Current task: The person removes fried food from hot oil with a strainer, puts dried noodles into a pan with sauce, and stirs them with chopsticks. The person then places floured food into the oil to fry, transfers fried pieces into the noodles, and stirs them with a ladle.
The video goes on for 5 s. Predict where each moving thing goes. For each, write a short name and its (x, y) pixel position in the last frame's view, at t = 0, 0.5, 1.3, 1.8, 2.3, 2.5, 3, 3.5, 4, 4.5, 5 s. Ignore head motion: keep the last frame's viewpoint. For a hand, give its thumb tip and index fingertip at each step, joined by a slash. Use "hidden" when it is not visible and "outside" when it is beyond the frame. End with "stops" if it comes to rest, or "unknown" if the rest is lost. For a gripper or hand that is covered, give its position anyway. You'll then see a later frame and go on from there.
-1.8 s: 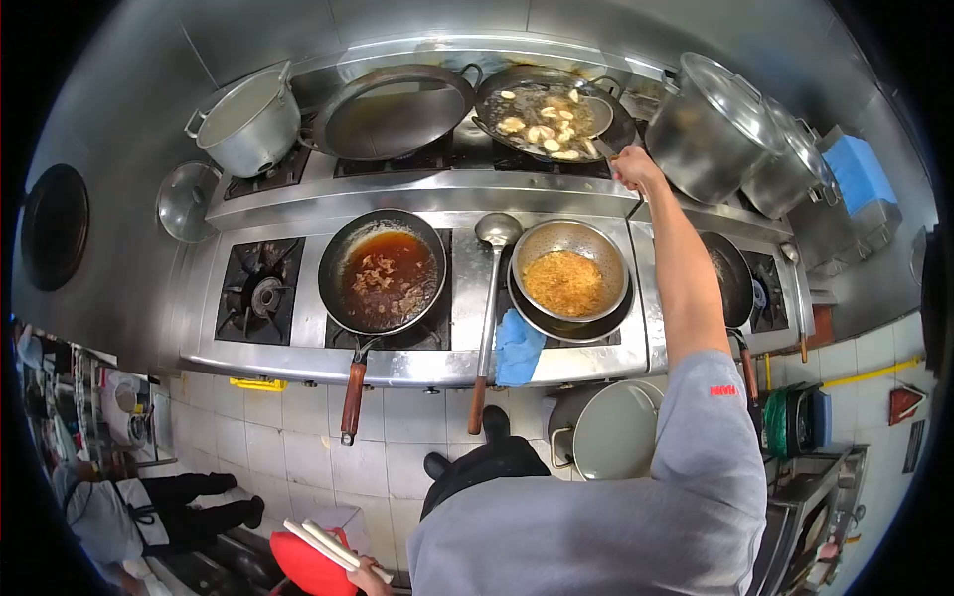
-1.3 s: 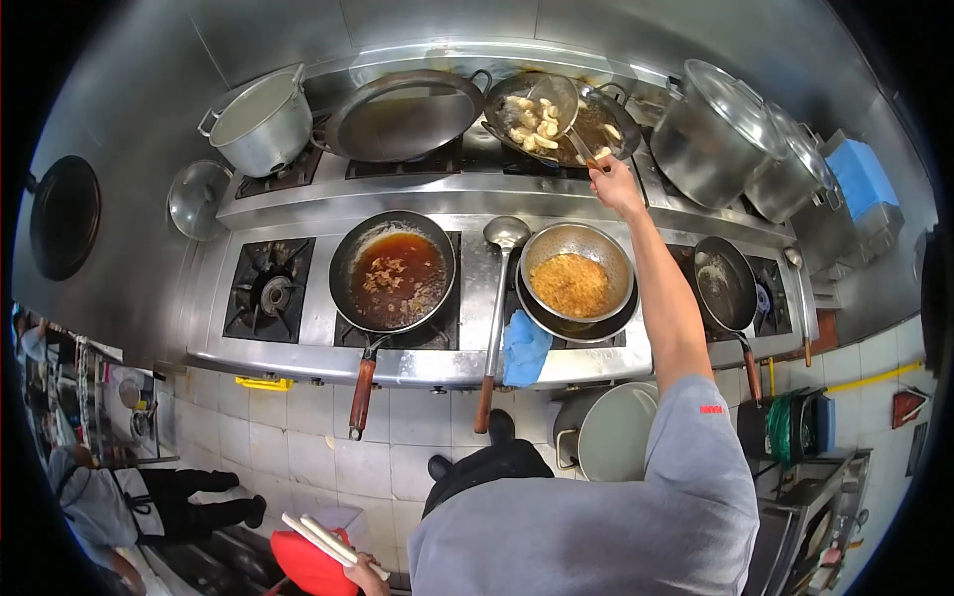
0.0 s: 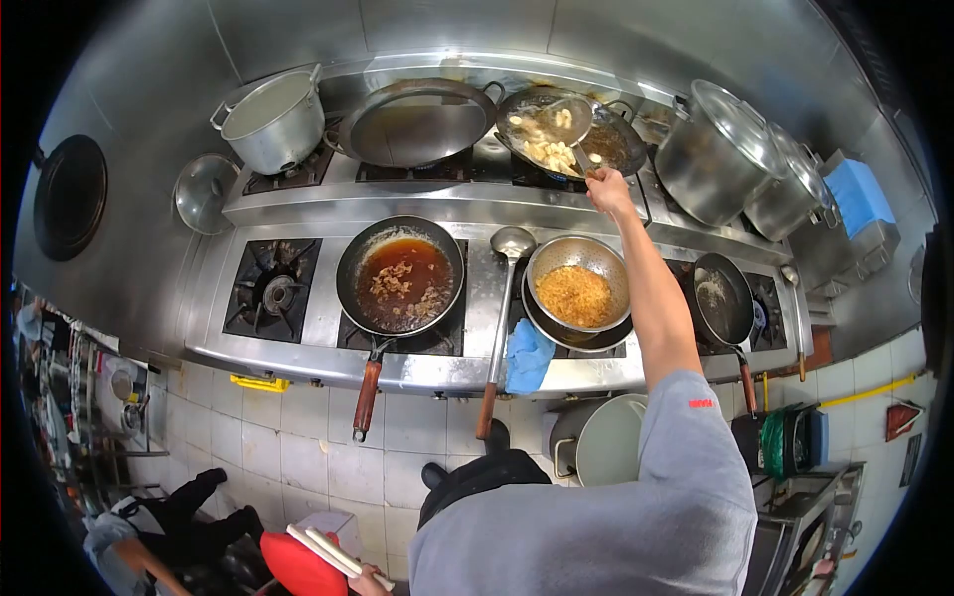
wire mesh strainer with wooden handle: (568, 122) (586, 109) (575, 133) (572, 118) (609, 135) (631, 170) (575, 302) (608, 202) (620, 141) (566, 115) (638, 110)
bunch of long spring rolls: (335, 554) (326, 532) (327, 542) (322, 533) (319, 534) (309, 535) (267, 515) (274, 527) (293, 533) (309, 531) (304, 527)
batch of battered fried pieces: (547, 149) (545, 145) (542, 140) (558, 149) (558, 149) (558, 149) (558, 149) (558, 149) (558, 149) (555, 134) (575, 153)
left hand: (370, 564)/(359, 557) (360, 547)/(350, 540) (362, 555)/(349, 545) (357, 548)/(343, 538) (353, 550)/(342, 537) (343, 552)/(332, 538) (298, 535)/(289, 520) (307, 540)/(295, 527) (330, 541)/(320, 533) (351, 542)/(342, 535) (342, 538)/(329, 525)
right hand: (590, 176)/(590, 179) (626, 182)/(632, 175) (590, 180)/(589, 179) (606, 183)/(609, 182) (635, 204)/(637, 203) (647, 290)/(654, 280) (615, 407)/(614, 377) (664, 345)/(672, 318) (648, 182)/(648, 186) (611, 168)/(611, 165) (681, 174)/(684, 161)

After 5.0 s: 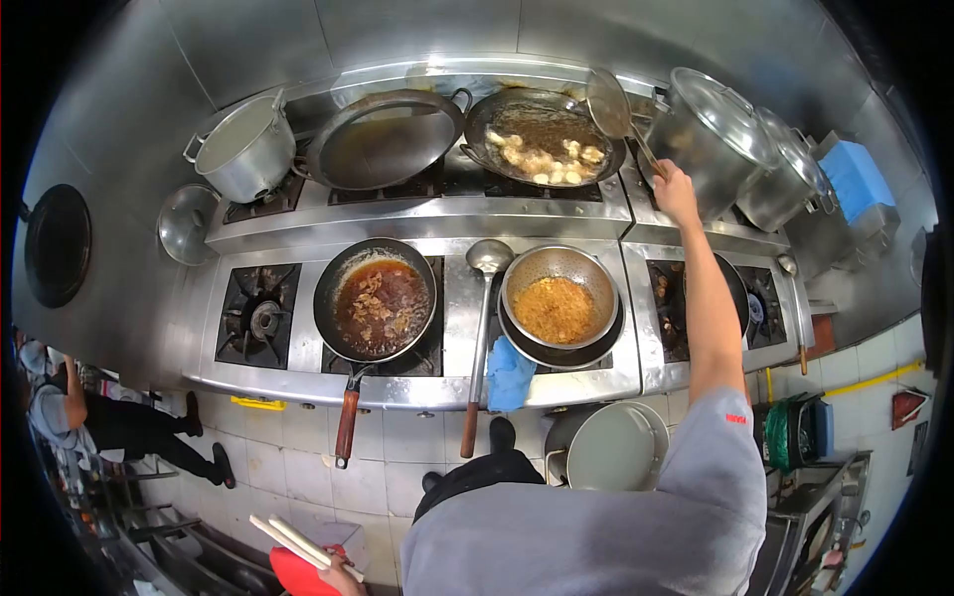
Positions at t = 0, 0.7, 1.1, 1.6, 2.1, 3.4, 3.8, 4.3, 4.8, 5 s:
wire mesh strainer with wooden handle: (610, 107) (551, 161) (538, 150) (554, 142) (565, 136) (529, 127) (562, 140) (533, 139) (543, 125) (543, 127)
bunch of long spring rolls: (301, 545) (303, 544) (303, 546) (311, 564) (312, 562) (330, 561) (324, 537) (296, 510) (288, 482) (270, 478)
batch of battered fried pieces: (544, 159) (528, 160) (524, 139) (529, 133) (540, 128) (525, 123) (554, 136) (527, 135) (539, 123) (538, 123)
left hand: (337, 555)/(325, 543) (337, 552)/(327, 545) (340, 555)/(329, 548) (347, 569)/(341, 570) (350, 570)/(349, 570) (368, 573)/(357, 563) (372, 556)/(353, 541) (353, 528)/(327, 509) (352, 500)/(321, 479) (337, 497)/(305, 473)
right hand: (660, 174)/(663, 159) (635, 191)/(631, 189) (604, 189)/(610, 198) (620, 176)/(624, 181) (624, 172)/(630, 180) (581, 170)/(588, 175) (631, 181)/(631, 181) (596, 186)/(593, 185) (583, 176)/(589, 177) (587, 181)/(593, 181)

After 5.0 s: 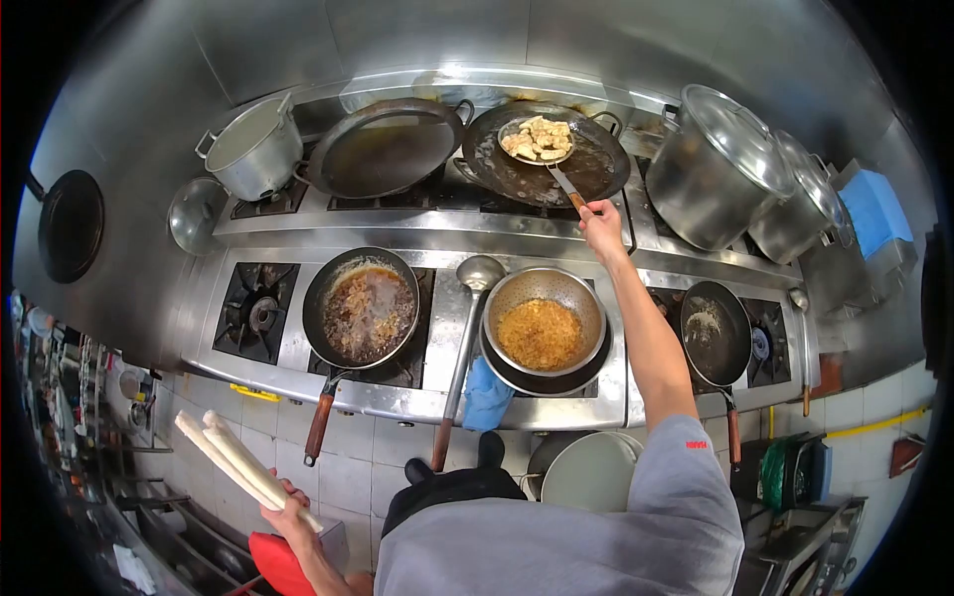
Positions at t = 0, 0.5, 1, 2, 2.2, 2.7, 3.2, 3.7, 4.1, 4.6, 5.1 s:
wire mesh strainer with wooden handle: (538, 143) (552, 130) (559, 139) (562, 292) (549, 318) stops
bunch of long spring rolls: (240, 465) (219, 442) (205, 412) (389, 231) (456, 197) (518, 189) (544, 163) stops
batch of battered fried pieces: (537, 139) (551, 125) (559, 133) (561, 286) (546, 314) stops
left hand: (297, 492)/(272, 466) (256, 478)/(241, 451) (225, 459)/(218, 429) (378, 301)/(376, 290) (455, 234)/(448, 228) (525, 207)/(522, 185) (539, 130)/(529, 102) (353, 260)/(353, 253) (231, 407)/(230, 406) (336, 535)/(336, 535) (325, 529)/(324, 531)
right hand: (581, 202)/(588, 203) (582, 218)/(590, 219) (565, 224)/(574, 226) (634, 437)/(638, 432) (624, 440)/(626, 434) (620, 438)/(627, 409) (611, 444)/(622, 413) (616, 434)/(631, 408) (604, 461)/(627, 445) (484, 479)/(486, 475) (424, 518)/(444, 507)

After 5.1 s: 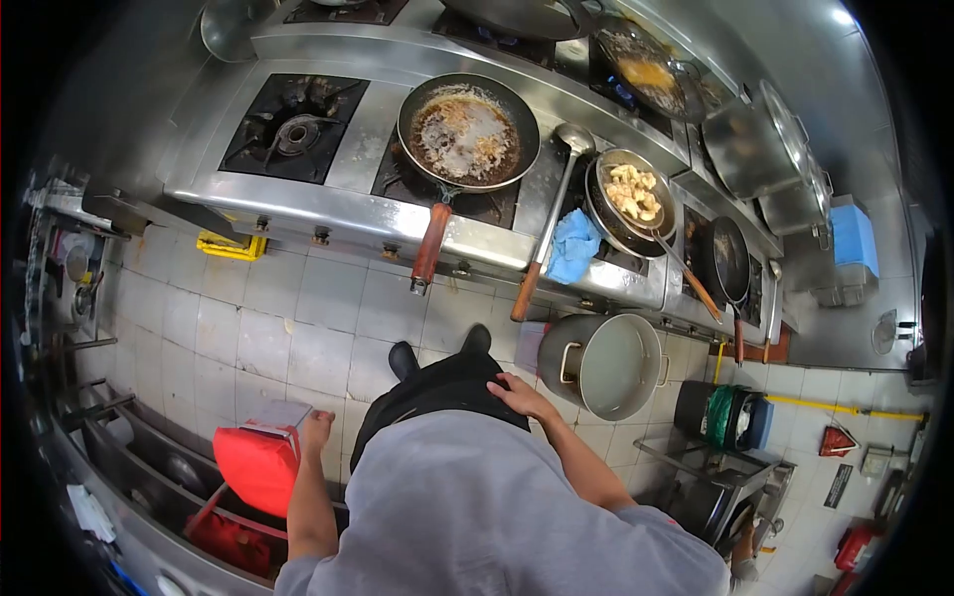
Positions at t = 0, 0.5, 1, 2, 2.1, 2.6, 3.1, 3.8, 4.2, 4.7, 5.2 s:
translucent plastic noodle bin: hidden hidden (423, 584) (423, 584) (423, 584) (423, 584) (423, 584) (418, 572) (429, 555) stops
left hand: (329, 412)/(326, 415) (389, 395)/(391, 397) (445, 439)/(441, 436) (489, 484)/(480, 485) (495, 487)/(484, 486) (510, 503)/(503, 493) (503, 535)/(493, 533) outside/(444, 594) (446, 588)/(450, 589) (457, 574)/(445, 577) (457, 577)/(440, 585)
right hand: (489, 381)/(499, 371) (519, 365)/(523, 352) (489, 384)/(492, 384) (465, 456)/(463, 450) (462, 453)/(457, 447) (465, 452)/(464, 450) (478, 455)/(482, 451) (424, 588)/(435, 589) (447, 560)/(448, 547) (431, 567)/(414, 558) (432, 560)/(411, 557)

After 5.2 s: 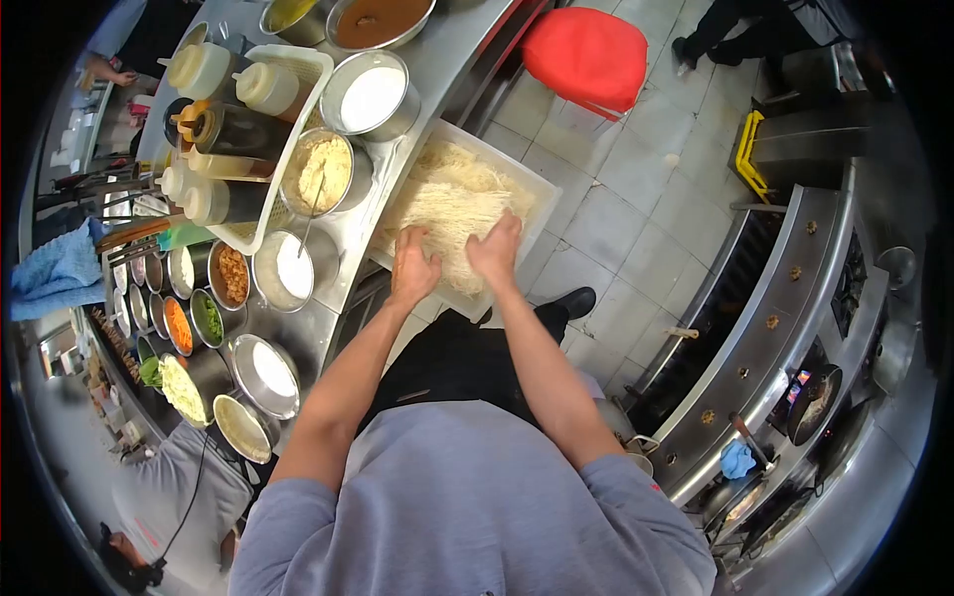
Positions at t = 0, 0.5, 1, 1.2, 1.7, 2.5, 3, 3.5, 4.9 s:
block of dried white noodles: (453, 221) (453, 240) (441, 232) (441, 229) (463, 214) (466, 264) (524, 239) (585, 230) (735, 111)
left hand: (433, 254)/(423, 220) (420, 248)/(437, 220) (402, 277)/(415, 249) (404, 277)/(416, 249) (412, 274)/(418, 249) (452, 255)/(442, 234) (478, 250)/(454, 220) (534, 283)/(522, 228) (399, 215)/(404, 209)
right hand: (483, 230)/(511, 203) (457, 267)/(463, 232) (448, 216)/(467, 193) (464, 226)/(468, 208) (515, 207)/(500, 187) (518, 306)/(506, 280) (543, 244)/(511, 235) (582, 235)/(539, 250) (714, 113)/(653, 79)

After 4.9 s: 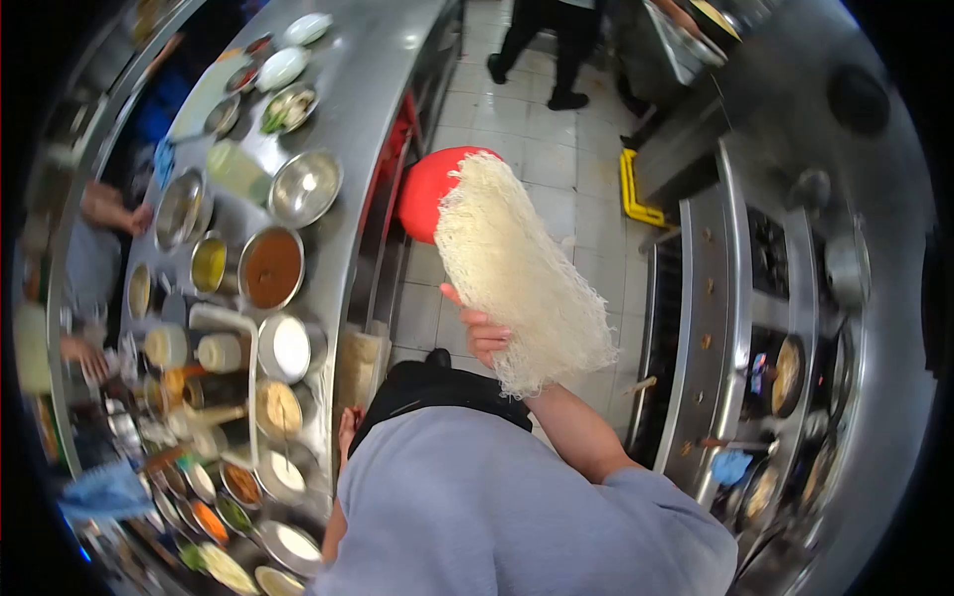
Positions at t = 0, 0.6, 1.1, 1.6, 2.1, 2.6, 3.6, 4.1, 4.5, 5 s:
block of dried white noodles: (517, 276) (715, 357) (835, 407) (810, 366) (799, 357) (805, 361) (798, 375) (791, 383) (792, 380) (803, 386)
long steel ladle with wooden handle: hidden (741, 447) (741, 447) (741, 447) (747, 453) (759, 410) (763, 416) (767, 453) (765, 463) (772, 426)
left hand: (349, 407)/(351, 400) (646, 439)/(666, 334) (818, 436)/(851, 394) (816, 342)/(820, 330) (810, 337)/(815, 320) (818, 355)/(825, 348) (808, 374)/(821, 373) (802, 384)/(812, 386) (788, 405)/(794, 403) (814, 351)/(811, 352)
right hand: (509, 278)/(451, 284) (719, 345)/(696, 306) (821, 410)/(825, 384) (809, 382)/(796, 380) (735, 441)/(730, 449) (743, 454)/(740, 465) (745, 467)/(744, 476) (743, 488)/(739, 497) (745, 493)/(737, 502) (756, 475)/(749, 485)

